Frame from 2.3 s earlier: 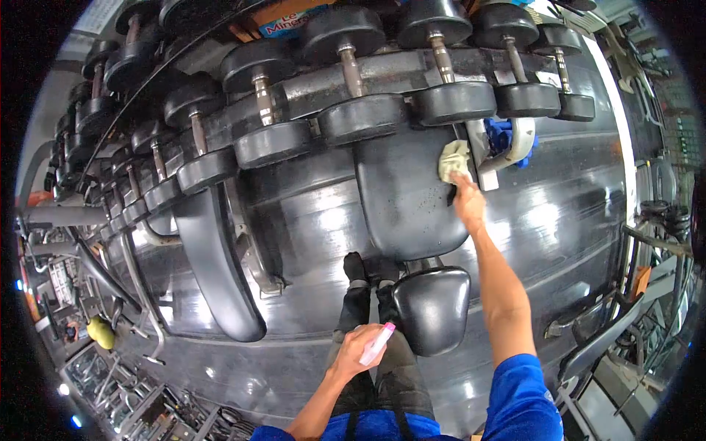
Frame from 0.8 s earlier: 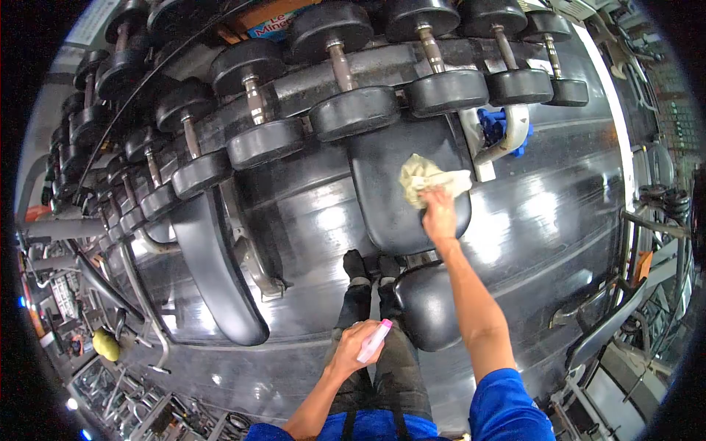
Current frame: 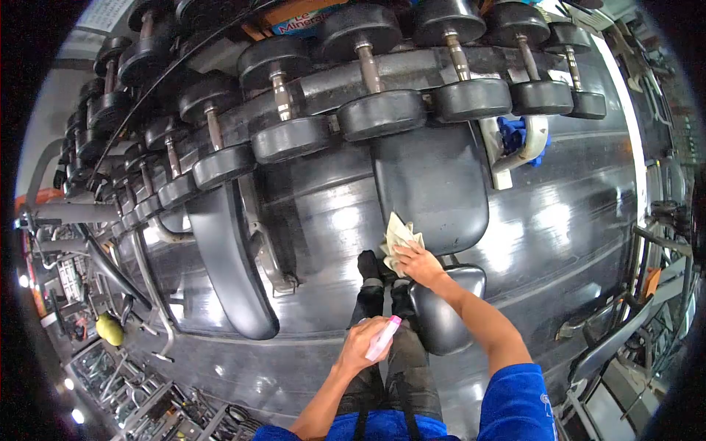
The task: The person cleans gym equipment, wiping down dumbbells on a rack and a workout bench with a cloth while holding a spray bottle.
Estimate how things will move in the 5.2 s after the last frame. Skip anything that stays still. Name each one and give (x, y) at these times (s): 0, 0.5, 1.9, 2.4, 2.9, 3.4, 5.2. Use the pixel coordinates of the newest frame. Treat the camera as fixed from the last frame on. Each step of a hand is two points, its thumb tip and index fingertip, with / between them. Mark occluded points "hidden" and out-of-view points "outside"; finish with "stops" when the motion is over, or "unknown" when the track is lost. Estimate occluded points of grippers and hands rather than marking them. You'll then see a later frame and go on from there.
pale yellow cloth: (400, 240) (470, 240) (488, 222) (460, 258) (446, 166) (454, 165) (427, 208)
clear spray bottle with pink nozzle: (382, 340) (393, 343) (397, 334) (382, 333) (371, 330) (369, 324) (389, 332)
left hand: (390, 336)/(394, 322) (400, 341)/(402, 329) (403, 333)/(408, 319) (390, 327)/(393, 319) (379, 326)/(381, 316) (377, 318)/(378, 309) (402, 325)/(404, 317)
right hand: (405, 270)/(398, 263) (487, 260)/(476, 257) (492, 237)/(491, 225) (482, 250)/(480, 246) (447, 193)/(450, 171) (455, 183)/(458, 163) (446, 224)/(435, 212)

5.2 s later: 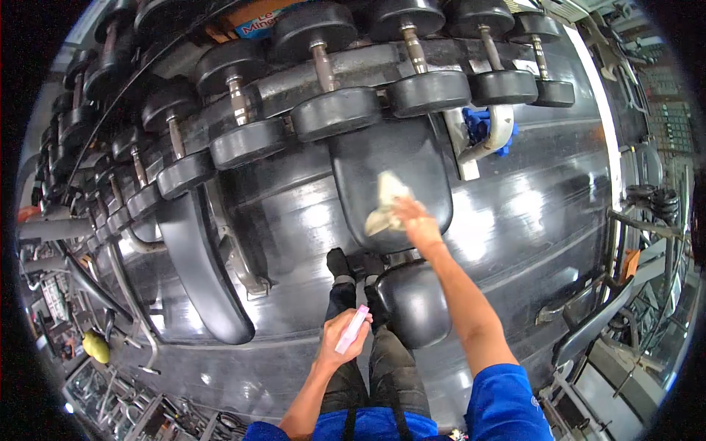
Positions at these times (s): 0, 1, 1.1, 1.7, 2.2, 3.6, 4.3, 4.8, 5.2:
pale yellow cloth: (387, 204) (417, 213) (389, 230) (419, 397) (488, 432) (489, 322) (468, 293) (401, 284) (388, 283)
clear spray bottle with pink nozzle: (352, 331) (356, 365) (356, 371) outside outside (419, 410) (410, 401) (401, 403) (395, 401)
left hand: (365, 323)/(366, 316) (369, 357)/(370, 353) (368, 364)/(369, 360) outside outside (422, 409)/(420, 408) (413, 400)/(414, 397) (408, 399)/(407, 396) (401, 397)/(402, 394)
right hand: (408, 219)/(396, 207) (416, 239)/(414, 226) (395, 252)/(389, 239) (438, 402)/(424, 389) (508, 432)/(500, 423) (507, 319)/(491, 312) (464, 302)/(467, 291) (417, 297)/(406, 290) (394, 296)/(384, 290)

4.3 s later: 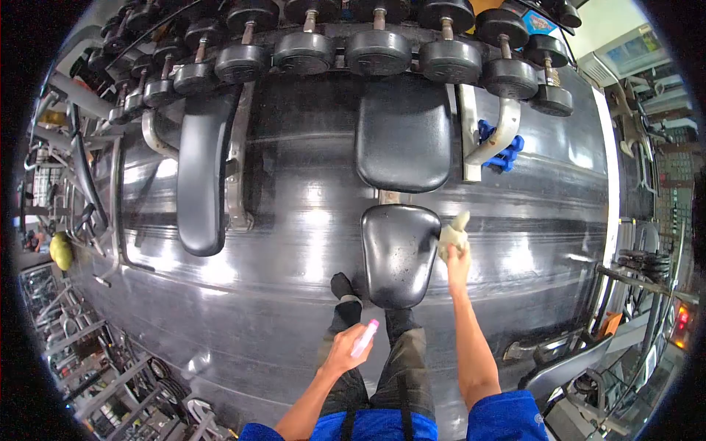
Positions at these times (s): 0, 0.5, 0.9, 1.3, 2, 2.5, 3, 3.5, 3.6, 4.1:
pale yellow cloth: (453, 237) (388, 213) (376, 209) (407, 210) (377, 222) (402, 226) (426, 247) (368, 259) (375, 262) (425, 259)
clear spray bottle with pink nozzle: (364, 340) (353, 339) (347, 332) (343, 330) (347, 330) (357, 336) (369, 341) (361, 343) (358, 343) (345, 350)
left hand: (369, 340)/(371, 334) (362, 337)/(364, 331) (356, 330)/(358, 324) (353, 330)/(355, 325) (358, 329)/(360, 324) (368, 334)/(370, 328) (379, 339)/(381, 334) (372, 340)/(374, 333) (370, 341)/(372, 334) (356, 349)/(358, 344)
right hand: (447, 243)/(452, 237) (400, 232)/(391, 220) (378, 224)/(370, 216) (419, 227)/(407, 214) (385, 243)/(371, 236) (405, 250)/(391, 237) (437, 268)/(422, 259) (369, 279)/(358, 273) (386, 283)/(371, 276) (426, 277)/(428, 264)

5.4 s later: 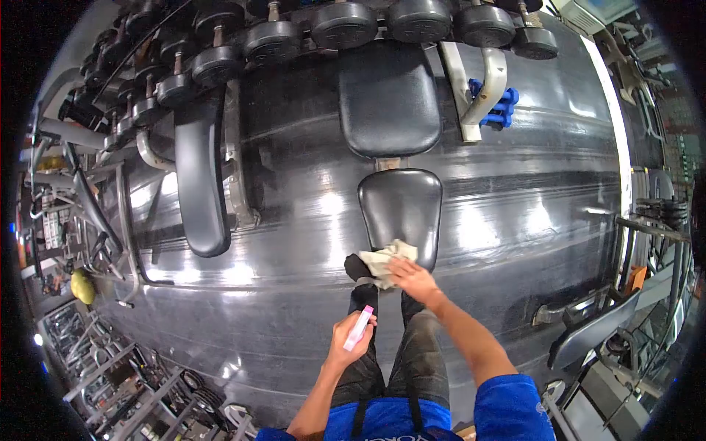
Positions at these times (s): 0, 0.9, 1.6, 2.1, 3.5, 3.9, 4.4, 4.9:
pale yellow cloth: (387, 261) (422, 271) (396, 287) (594, 262) (592, 25) outside hidden hidden
clear spray bottle with pink nozzle: (359, 330) (362, 334) (405, 343) (485, 368) outside hidden hidden outside
left hand: (371, 327)/(373, 321) (373, 331)/(375, 325) (418, 342)/(421, 336) (501, 351)/(510, 335) outside unknown
right hand: (398, 279)/(390, 274) (438, 284)/(427, 276) (416, 289)/(410, 273) (603, 273)/(599, 260) (612, 34)/(598, 25) outside unknown

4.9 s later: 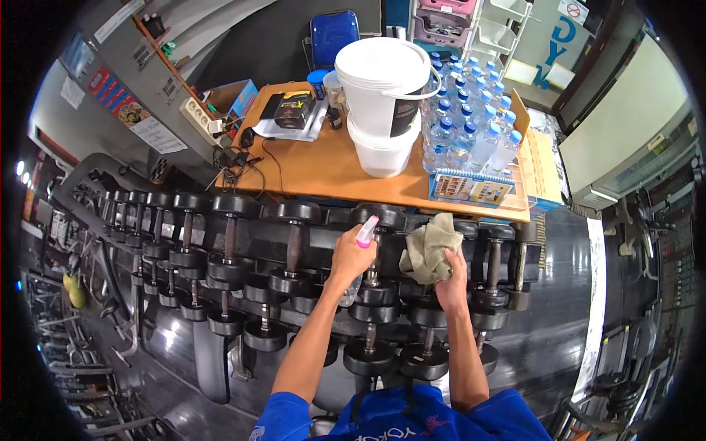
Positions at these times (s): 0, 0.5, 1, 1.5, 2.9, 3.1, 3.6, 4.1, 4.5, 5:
pale yellow cloth: (431, 248) (366, 210) (361, 205) (409, 213) (372, 197) (367, 201) (347, 205) (394, 240) (381, 249) (345, 238)
clear spray bottle with pink nozzle: (359, 259) (357, 294) (368, 298) (365, 300) (369, 297) (369, 297) (369, 299) (368, 303) stops
left hand: (372, 239)/(369, 237) (365, 283)/(364, 276) (371, 295)/(371, 287) (372, 295)/(371, 288) (373, 298)/(374, 284) (373, 298)/(374, 284) (372, 301)/(372, 285) (371, 304)/(372, 287) stops
right hand: (447, 251)/(445, 237) (357, 229)/(349, 221) (346, 229)/(339, 223) (408, 218)/(410, 208) (383, 195)/(372, 187) (375, 198)/(363, 194) (361, 196)/(353, 191) (400, 238)/(409, 233) (392, 240)/(382, 233) (362, 229)/(351, 220)

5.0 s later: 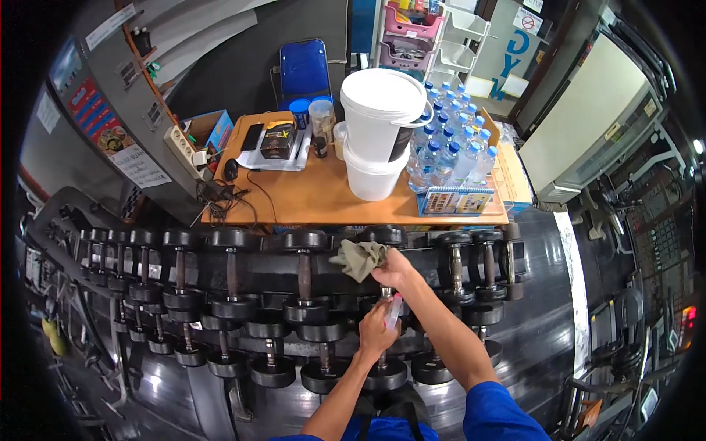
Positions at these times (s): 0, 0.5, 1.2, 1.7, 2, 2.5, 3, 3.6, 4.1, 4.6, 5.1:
pale yellow cloth: (360, 259) (445, 283) (372, 262) (362, 275) (352, 306) (392, 285) (363, 302) (386, 317) (413, 310) (357, 299) (412, 321)
clear spray bottle with pink nozzle: (392, 318) (367, 322) (367, 337) (378, 349) (384, 351) (386, 353) (384, 354) (371, 379) (371, 397) (348, 397) (337, 392)
left hand: (397, 319)/(393, 300) (378, 312)/(377, 309) (376, 326)/(375, 322) (383, 339)/(382, 331) (379, 338)/(376, 329) (381, 335)/(376, 329) (380, 337)/(376, 330) (370, 368)/(366, 357) (373, 386)/(370, 378) (358, 393)/(360, 386) (352, 390)/(354, 383)
right hand: (375, 249)/(363, 241) (461, 282)/(453, 272) (389, 281)/(375, 268) (375, 280)/(374, 276) (363, 299)/(357, 297) (404, 286)/(401, 282) (374, 296)/(366, 290) (402, 328)/(390, 317) (411, 328)/(410, 316) (351, 325)/(351, 317) (419, 335)/(419, 325)

